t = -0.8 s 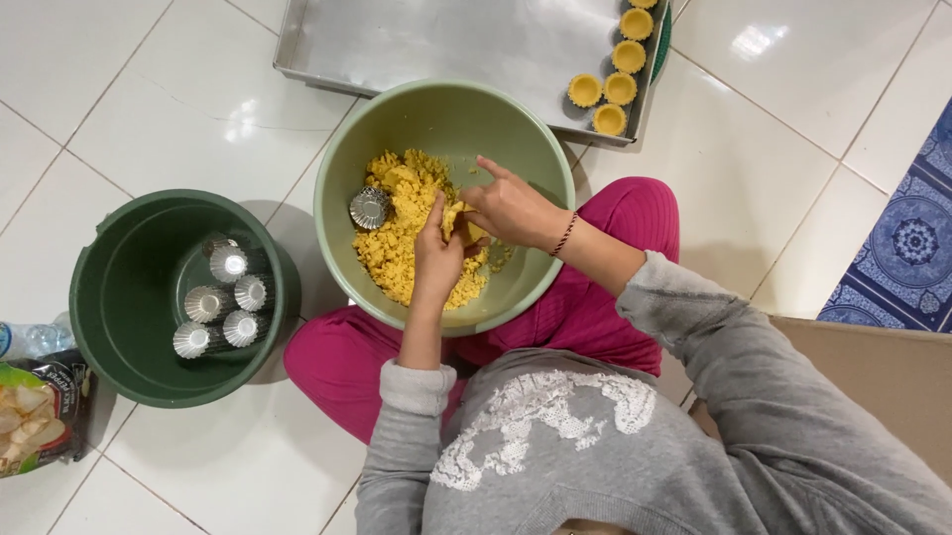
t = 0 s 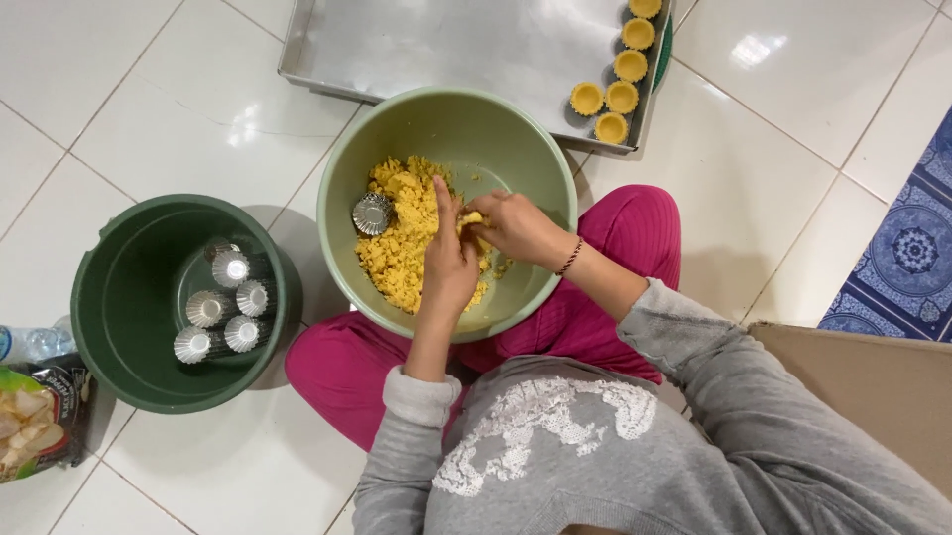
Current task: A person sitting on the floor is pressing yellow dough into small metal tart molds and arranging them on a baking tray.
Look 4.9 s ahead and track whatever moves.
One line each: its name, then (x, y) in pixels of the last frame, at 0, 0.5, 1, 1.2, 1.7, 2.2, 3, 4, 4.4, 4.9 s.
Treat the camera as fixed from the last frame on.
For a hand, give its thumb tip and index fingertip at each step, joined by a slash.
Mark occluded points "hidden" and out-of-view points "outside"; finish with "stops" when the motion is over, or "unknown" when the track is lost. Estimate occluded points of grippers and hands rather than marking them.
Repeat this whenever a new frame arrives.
left hand: (464, 242)/(435, 181) (465, 243)/(428, 178) (466, 238)/(444, 176) (467, 237)/(437, 180) (459, 244)/(449, 203) (461, 248)/(455, 230) (462, 244)/(456, 226) (467, 247)/(462, 227) (466, 243)/(460, 220) (467, 239)/(451, 196)
right hand: (470, 227)/(470, 218) (473, 226)/(465, 210) (472, 232)/(482, 225) (472, 234)/(485, 225) (468, 242)/(460, 197) (470, 240)/(465, 207) (485, 215)/(486, 179) (440, 304)/(406, 257) (473, 216)/(466, 179) (456, 228)/(468, 222)

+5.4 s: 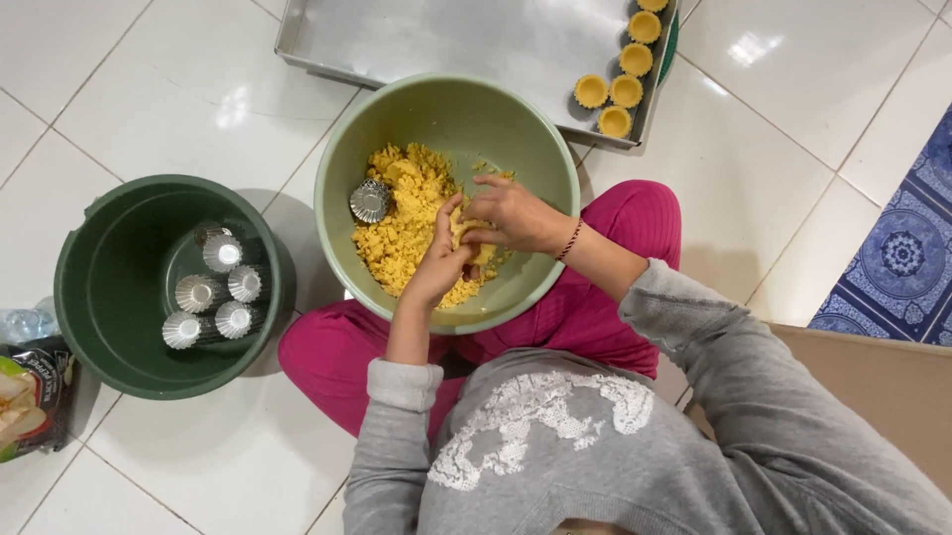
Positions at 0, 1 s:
right hand: (460, 238)/(466, 224) (453, 235)/(430, 207)

